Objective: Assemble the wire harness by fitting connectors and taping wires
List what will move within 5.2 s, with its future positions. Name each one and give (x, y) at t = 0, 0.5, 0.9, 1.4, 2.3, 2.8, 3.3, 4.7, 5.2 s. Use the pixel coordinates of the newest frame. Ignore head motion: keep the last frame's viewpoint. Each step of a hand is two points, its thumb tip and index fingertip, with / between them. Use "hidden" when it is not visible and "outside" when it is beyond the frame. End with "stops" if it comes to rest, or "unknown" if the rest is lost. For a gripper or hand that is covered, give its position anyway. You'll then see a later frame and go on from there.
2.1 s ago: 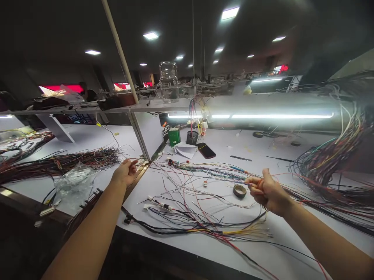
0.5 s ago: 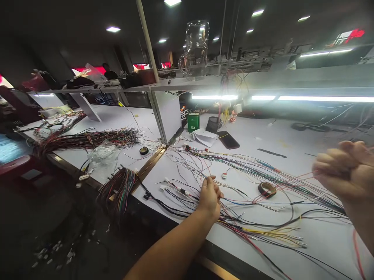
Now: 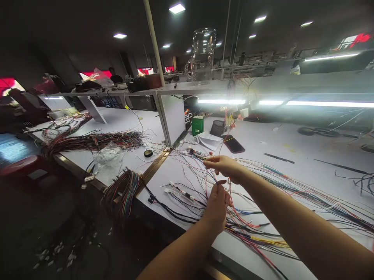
branched, partly taped wire harness: (231, 222) (224, 222) (220, 222) (219, 222) (218, 221) (227, 223) (235, 226) (228, 214) (241, 224)
small white connector: hidden hidden hidden (189, 143) (188, 141) hidden hidden (180, 193) (187, 195)
left hand: (221, 184)/(227, 183) (209, 176)/(211, 177) (197, 162)/(200, 166) (188, 141)/(191, 139) (191, 147)/(190, 138) (172, 161)/(175, 161) (168, 172)/(169, 171) (179, 191)/(179, 187) (184, 194)/(184, 191)
right hand: (204, 164)/(207, 166) (207, 157)/(205, 159) (210, 160)/(206, 161) (203, 163)/(200, 166) (203, 164)/(200, 168) (210, 159)/(211, 164) (218, 154)/(223, 152) (195, 192)/(195, 196) (201, 196)/(201, 199)

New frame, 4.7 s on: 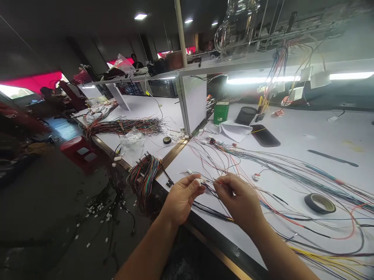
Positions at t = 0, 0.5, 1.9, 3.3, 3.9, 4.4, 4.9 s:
branched, partly taped wire harness: (257, 214) (275, 229) (275, 228) (281, 231) (286, 228) (295, 228) (280, 222)
small white connector: (199, 182) (208, 185) (207, 187) (213, 182) (215, 183) (218, 181) (225, 155)
left hand: (199, 181)/(199, 176) (204, 185)/(203, 181) (205, 186)/(204, 181) (211, 185)/(206, 175) (213, 185)/(207, 176) (218, 184)/(211, 176) (224, 151)/(231, 151)
right hand: (217, 184)/(217, 188) (224, 189)/(224, 192) (215, 193)/(212, 195) (229, 187)/(228, 191) (232, 187)/(229, 190) (231, 187)/(227, 190) (243, 154)/(232, 164)

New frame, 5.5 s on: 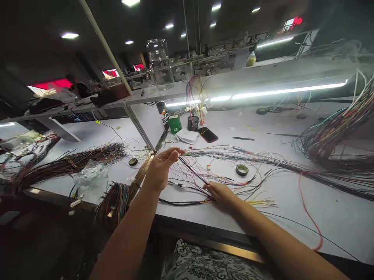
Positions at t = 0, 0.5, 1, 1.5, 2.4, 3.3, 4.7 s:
black tape roll: (242, 170) (242, 170) (231, 166) (219, 161) (183, 162) (180, 168) (198, 162)
branched, partly taped wire harness: (210, 194) (200, 193) (213, 187) (209, 188) (199, 186) stops
small white connector: (177, 154) (177, 152) (171, 154) (176, 156) (172, 154) (170, 152) (170, 151)
left hand: (177, 153)/(180, 151) (176, 152)/(181, 150) (179, 159)/(181, 160) (186, 160)/(187, 160) (182, 169)/(182, 157) (176, 157)/(178, 156) (176, 152)/(178, 149)
right hand: (208, 187)/(204, 191) (185, 159)/(183, 167) (231, 165)/(225, 164) (224, 166)/(222, 158) (188, 162)/(187, 162) (180, 158)/(178, 167) (195, 163)/(193, 160)

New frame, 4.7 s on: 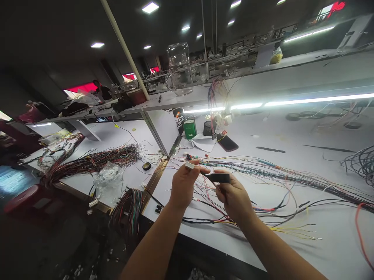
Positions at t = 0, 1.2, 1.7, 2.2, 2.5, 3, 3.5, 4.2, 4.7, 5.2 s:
black tape roll: (219, 177) (212, 199) (219, 194) (213, 200) (210, 213) (216, 207) (208, 218) (222, 209) (214, 206) hidden
branched, partly taped wire harness: (225, 214) (233, 225) (231, 220) (232, 225) (235, 226) (236, 225) (231, 223) (234, 221) (235, 229) (235, 226)
small white connector: (189, 165) (189, 164) (181, 173) (179, 175) (178, 170) (185, 179) (175, 190) stops
left hand: (196, 168)/(198, 164) (203, 182)/(208, 181) (193, 180)/(197, 180) (209, 199)/(214, 196) (205, 193)/(209, 193) (213, 198)/(217, 195) (197, 204)/(201, 207) (205, 208)/(208, 209) (210, 213)/(206, 212) (210, 213)/(206, 212)
right hand: (217, 180)/(214, 175) (214, 200)/(210, 193) (218, 195)/(214, 194) (214, 202)/(212, 194) (220, 214)/(209, 207) (222, 204)/(216, 195) (218, 216)/(208, 206) (223, 213)/(216, 204) (222, 209)/(210, 200) (213, 216)/(216, 216)

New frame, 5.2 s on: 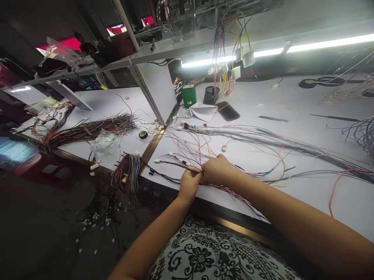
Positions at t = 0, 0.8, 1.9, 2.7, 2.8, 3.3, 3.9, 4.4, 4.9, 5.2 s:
branched, partly taped wire harness: (225, 183) (223, 183) (221, 182) (219, 180) (218, 181) (212, 180) (213, 180) (215, 183) (206, 176) (211, 177)
long multicolored wire bundle with connectors: (254, 136) (254, 136) (254, 136) (254, 136) (254, 136) (254, 136) (254, 136) (244, 138) (238, 129) (226, 119)
left hand: (203, 173)/(199, 173) (195, 164)/(199, 169) (203, 183)/(204, 182) (182, 181)/(184, 172) (187, 181)/(188, 171) (209, 172)/(202, 168) (162, 141)/(167, 139) (165, 138)/(166, 138) (157, 135)/(156, 134) (160, 134)/(155, 126)
right hand: (205, 175)/(209, 176) (255, 152)/(245, 141) (238, 184)/(230, 181) (243, 190)/(234, 182) (243, 192)/(234, 184) (222, 179)/(215, 174) (222, 180)/(215, 175) (206, 139)/(201, 131) (211, 119)/(212, 114) (197, 136)/(195, 133)

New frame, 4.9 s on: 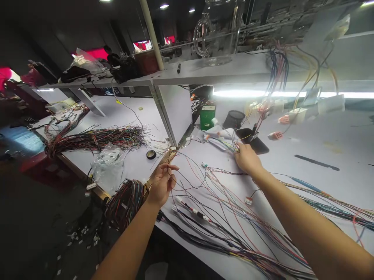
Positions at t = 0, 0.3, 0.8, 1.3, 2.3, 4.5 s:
branched, partly taped wire harness: (234, 247) (243, 254) (239, 256) (243, 253) (241, 255) (266, 258)
thin wires with teal connector: (225, 172) (217, 171) (247, 144) (287, 140) (265, 228) hidden
left hand: (170, 170)/(169, 167) (174, 171)/(169, 158) (166, 168)/(154, 159) (229, 214)/(232, 206) (181, 164)/(179, 156) (280, 278)/(279, 258)
right hand: (236, 152)/(237, 145) (218, 174)/(214, 167) (245, 142)/(248, 147) (281, 138)/(280, 141) (258, 253)/(251, 225) unknown

